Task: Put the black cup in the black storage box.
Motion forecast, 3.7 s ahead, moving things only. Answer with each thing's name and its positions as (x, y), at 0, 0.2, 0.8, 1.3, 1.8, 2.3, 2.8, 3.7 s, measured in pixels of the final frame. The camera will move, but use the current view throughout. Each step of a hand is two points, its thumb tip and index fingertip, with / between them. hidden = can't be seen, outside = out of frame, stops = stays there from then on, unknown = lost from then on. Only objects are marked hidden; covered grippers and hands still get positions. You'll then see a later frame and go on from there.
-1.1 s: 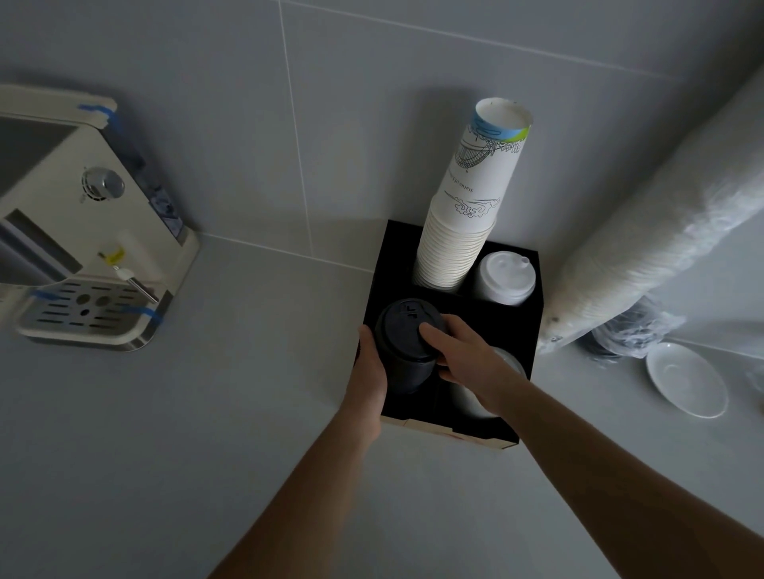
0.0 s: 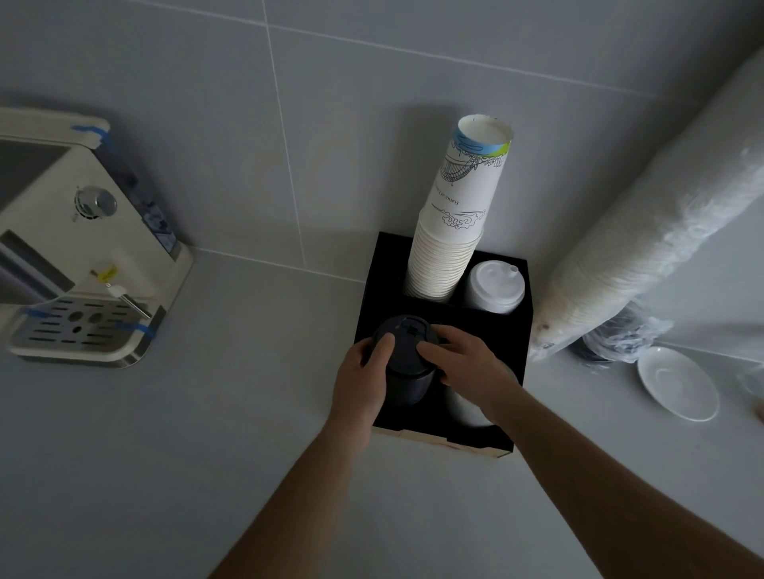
left hand: (392, 334)/(395, 338) (398, 335)/(398, 332) (413, 326)/(404, 324) (404, 333)/(399, 347) (393, 364)/(380, 373) (488, 409)/(482, 412) (496, 410)/(480, 408) (498, 268)/(503, 290)
right hand: (418, 346)/(412, 336) (416, 341)/(414, 339) (424, 337)/(422, 336) (426, 340)/(416, 332) (470, 337)/(469, 321) (520, 386)/(511, 382) (535, 368)/(526, 373) (491, 295)/(516, 268)

